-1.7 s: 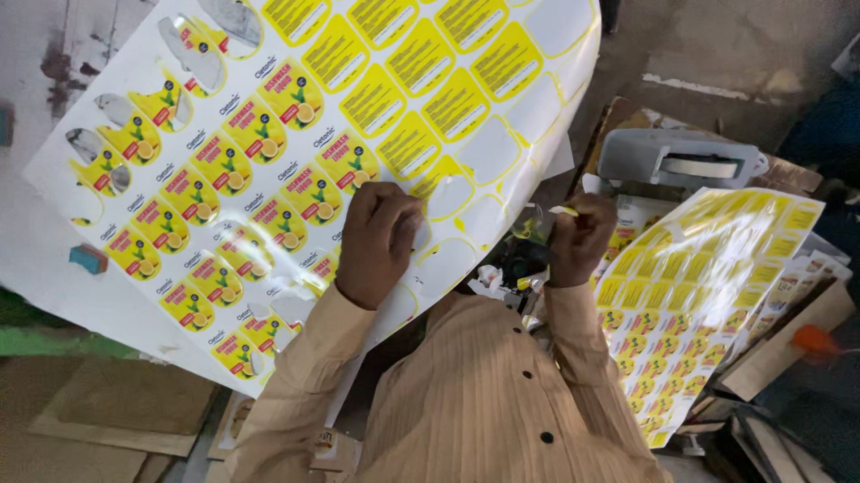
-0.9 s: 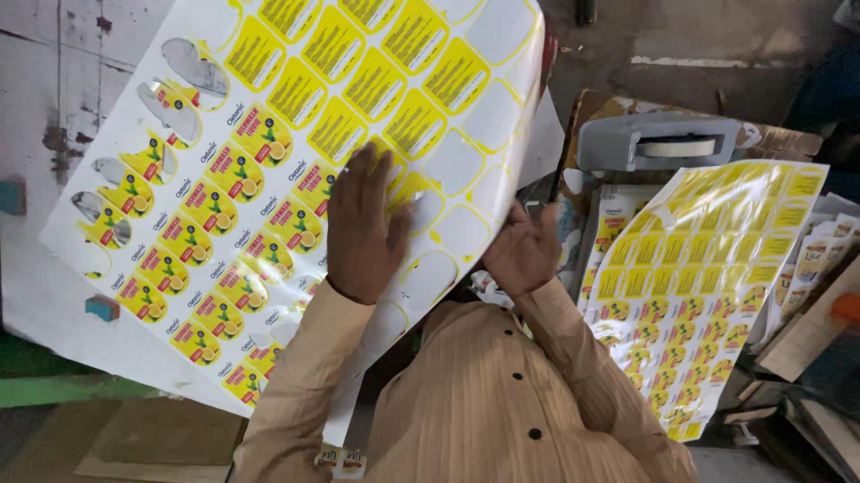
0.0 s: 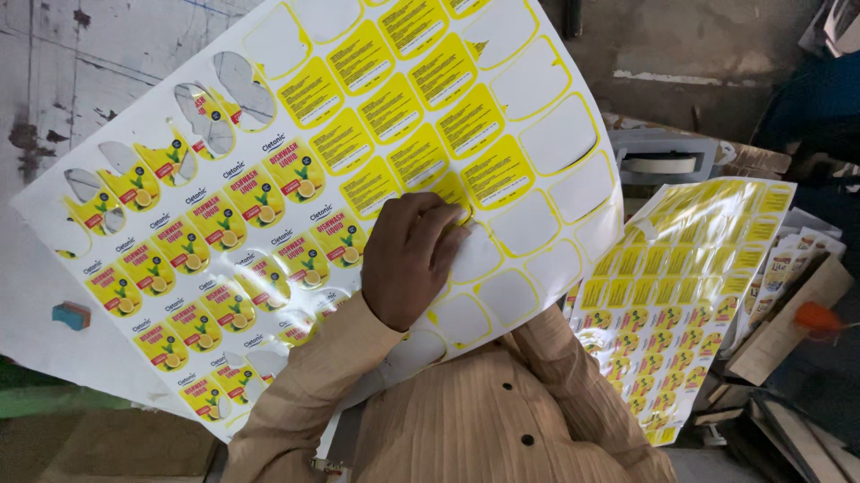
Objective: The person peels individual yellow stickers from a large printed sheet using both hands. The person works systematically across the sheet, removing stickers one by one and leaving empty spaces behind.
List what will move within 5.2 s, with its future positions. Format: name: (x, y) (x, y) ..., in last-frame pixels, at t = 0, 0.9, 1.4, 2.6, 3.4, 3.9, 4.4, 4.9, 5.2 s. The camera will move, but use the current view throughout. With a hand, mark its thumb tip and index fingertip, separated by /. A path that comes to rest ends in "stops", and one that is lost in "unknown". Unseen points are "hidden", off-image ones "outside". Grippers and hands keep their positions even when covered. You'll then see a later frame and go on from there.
large printed sticker sheet: (329, 195) (304, 204) (280, 205) (266, 210) (269, 211) (292, 199) (298, 182) (288, 175) (278, 172)
yellow text sticker: (446, 196) (420, 184) (421, 170) (428, 187) (550, 201) (515, 191) hidden hidden hidden
yellow text sticker: (497, 172) (497, 172) (497, 172) (497, 172) (497, 172) (497, 172) (514, 141) (494, 130) (483, 121)
left hand: (464, 233)/(456, 210) (405, 187)/(396, 184) (413, 201)/(401, 194) (382, 193)/(385, 171) (390, 200)/(392, 178) (440, 209)/(435, 172) (467, 161)/(456, 151) (470, 157)/(456, 155) (463, 155)/(450, 155)
right hand: (506, 226)/(471, 219) (659, 209)/(673, 169) (443, 173)/(440, 147) (436, 179)/(438, 176) (568, 188)/(567, 173) (530, 198)/(546, 162) (501, 198)/(514, 166) (486, 139)/(475, 105) (470, 106)/(465, 87)

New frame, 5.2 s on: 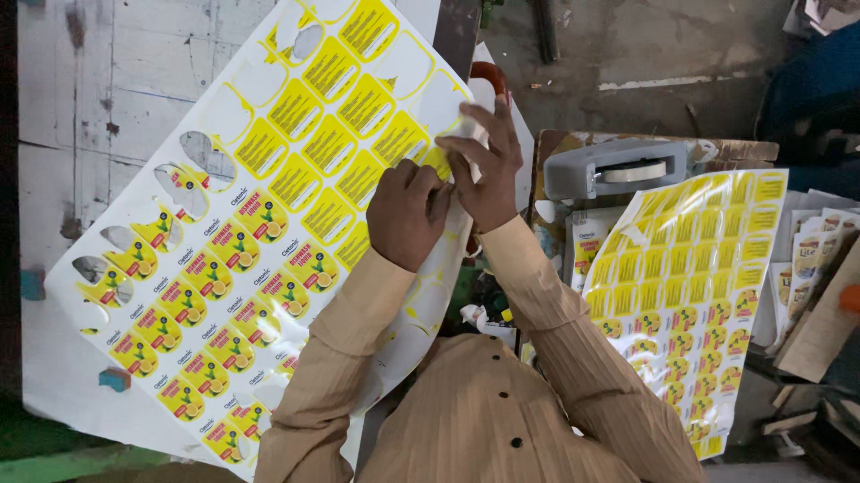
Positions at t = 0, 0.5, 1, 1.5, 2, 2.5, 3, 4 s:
large printed sticker sheet: (285, 225) (274, 227) (274, 219) (260, 217) (250, 214) (244, 211) (235, 210) (239, 205)
yellow text sticker: (434, 161) (411, 162) (424, 165) (417, 173) (416, 168) (414, 157) (398, 169) hidden
left hand: (447, 188)/(434, 190) (404, 162)/(390, 172) (415, 183)/(410, 180) (389, 166)/(409, 136) (406, 159)/(403, 152) (389, 157)/(390, 146) (365, 165)/(370, 158) (355, 169)/(317, 113)
right hand: (448, 145)/(439, 130) (432, 139)/(420, 124) (422, 168)/(437, 156) (415, 158)/(426, 146) (416, 130)/(420, 93) (408, 158)/(403, 134) (405, 148)/(405, 142) (444, 84)/(449, 49)

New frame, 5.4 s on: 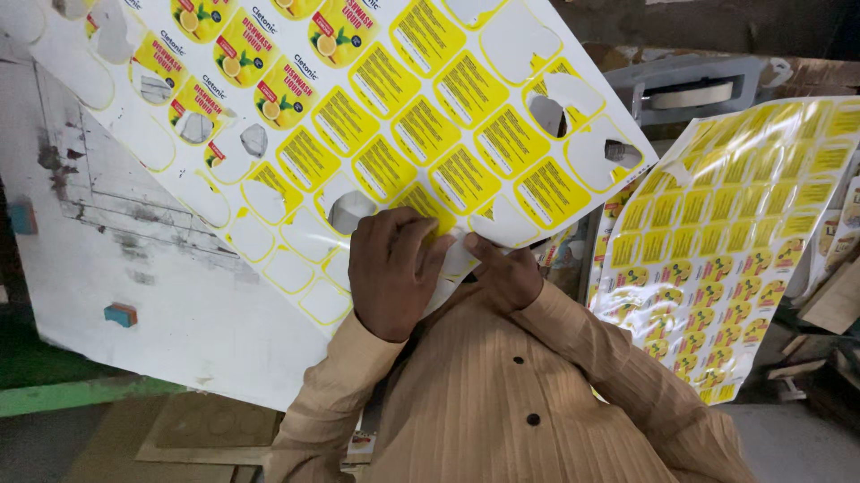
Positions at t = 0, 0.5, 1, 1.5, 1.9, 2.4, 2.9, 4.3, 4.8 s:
large printed sticker sheet: (336, 87) (326, 94) (316, 100) (301, 114) (301, 117) (296, 119) (298, 119) (311, 100) (318, 109)
yellow text sticker: (426, 208) (414, 210) (404, 231) (418, 230) (424, 223) (414, 225) (414, 225) (540, 215) (536, 220)
left hand: (449, 242)/(432, 224) (443, 235)/(435, 228) (383, 227)/(376, 227) (408, 232)/(406, 223) (419, 261)/(410, 244) (393, 230)/(386, 199) (420, 243)/(384, 197) (405, 211)/(418, 183) (410, 220)/(418, 189)
right hand: (472, 241)/(471, 211) (470, 248)/(466, 214) (469, 250)/(464, 220) (458, 258)/(441, 238) (440, 217)/(420, 203) (427, 210)/(424, 207) (429, 225)/(416, 214) (550, 199)/(545, 182) (537, 251)/(526, 233)

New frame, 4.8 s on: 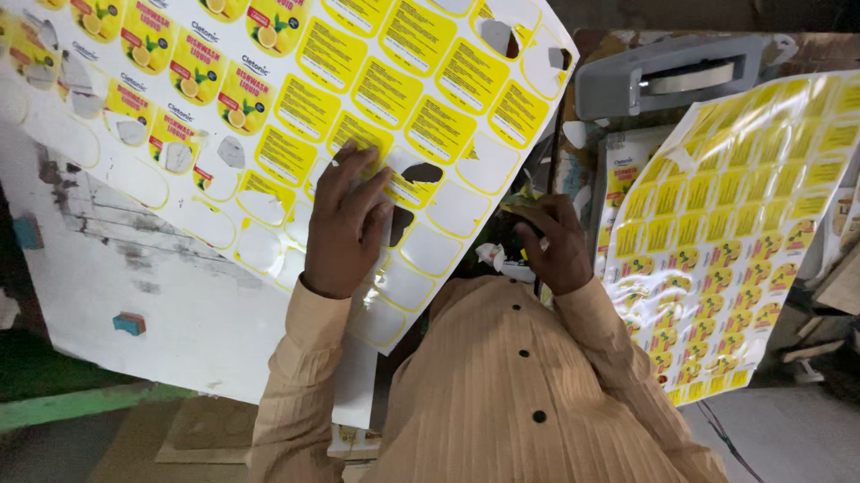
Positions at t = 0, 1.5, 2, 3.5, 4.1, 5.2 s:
large printed sticker sheet: (275, 91) (287, 106) (271, 114) (285, 120) (272, 123) (253, 144)
yellow text sticker: (360, 138) (397, 176) (402, 182) hidden hidden hidden
yellow text sticker: hidden hidden hidden (443, 176) (427, 198) (393, 203)
left hand: (384, 205)/(388, 172) (388, 162)/(384, 155) (404, 183)/(393, 168) (420, 209)/(410, 175) (454, 224)/(435, 208) (384, 216)/(378, 208)
right hand: (524, 233)/(511, 215) (470, 246)/(452, 221) (414, 249)/(413, 198) (501, 213)/(482, 183) (488, 223)/(476, 192) (480, 303)/(465, 293)

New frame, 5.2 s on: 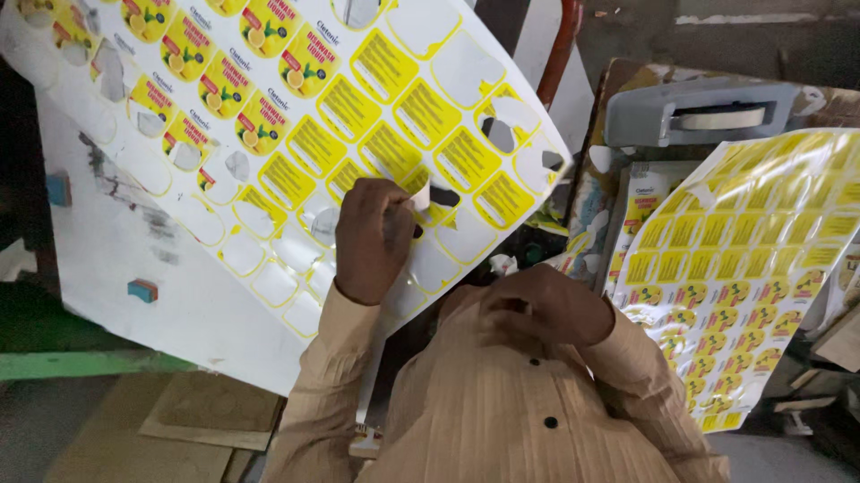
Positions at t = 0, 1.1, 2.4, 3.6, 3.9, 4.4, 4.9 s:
large printed sticker sheet: (289, 121) (286, 122) (289, 105) (282, 90) (280, 80) (287, 79) (285, 87)
yellow text sticker: (418, 196) (425, 185) (579, 169) hidden hidden hidden hidden
yellow text sticker: (466, 158) (466, 158) (466, 158) (456, 155) (461, 165) (440, 147) (453, 148)
left hand: (407, 208)/(403, 199) (428, 208)/(411, 186) (417, 204)/(418, 166) (477, 185)/(462, 175) (478, 179)/(460, 175) (424, 155)/(421, 148) (431, 159)/(442, 122)
right hand: (491, 308)/(477, 296) (446, 184)/(434, 169) (572, 160)/(569, 157) (505, 204)/(500, 188) (507, 188)/(505, 167) (549, 177)/(604, 135) (452, 158)/(463, 141)

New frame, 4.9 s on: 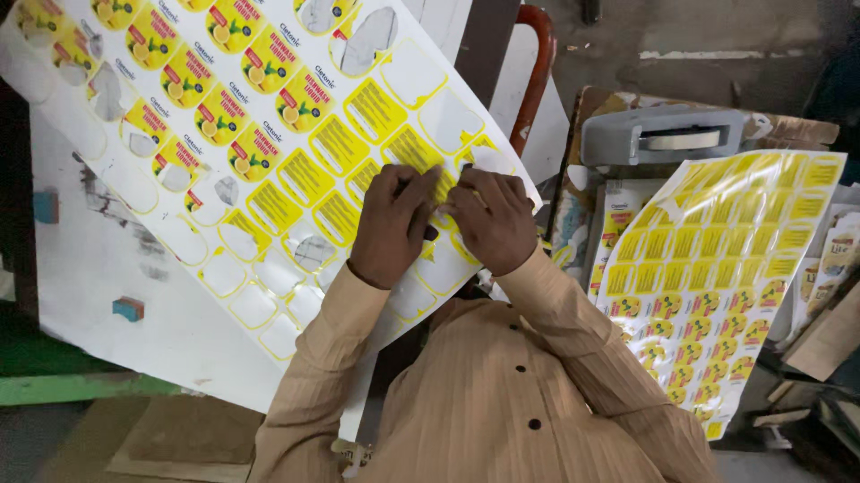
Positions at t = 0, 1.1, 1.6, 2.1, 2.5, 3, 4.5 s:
large printed sticker sheet: (275, 141) (282, 135) (379, 112) (380, 108) (370, 114) (354, 125) (332, 130)
yellow text sticker: hidden hidden (461, 160) (461, 160) (448, 174) (421, 152) (459, 241)
left hand: (422, 208)/(434, 173) (373, 190)/(340, 144) (396, 201)/(411, 159) (393, 179)/(403, 141) (413, 194)/(425, 188) (410, 129)/(406, 124) (424, 251)/(437, 234)
right hand: (443, 207)/(454, 191) (578, 204)/(525, 179) (561, 161)/(503, 145) (510, 190)/(480, 184) (496, 212)/(464, 202) (476, 235)/(450, 209) (482, 247)/(475, 220)

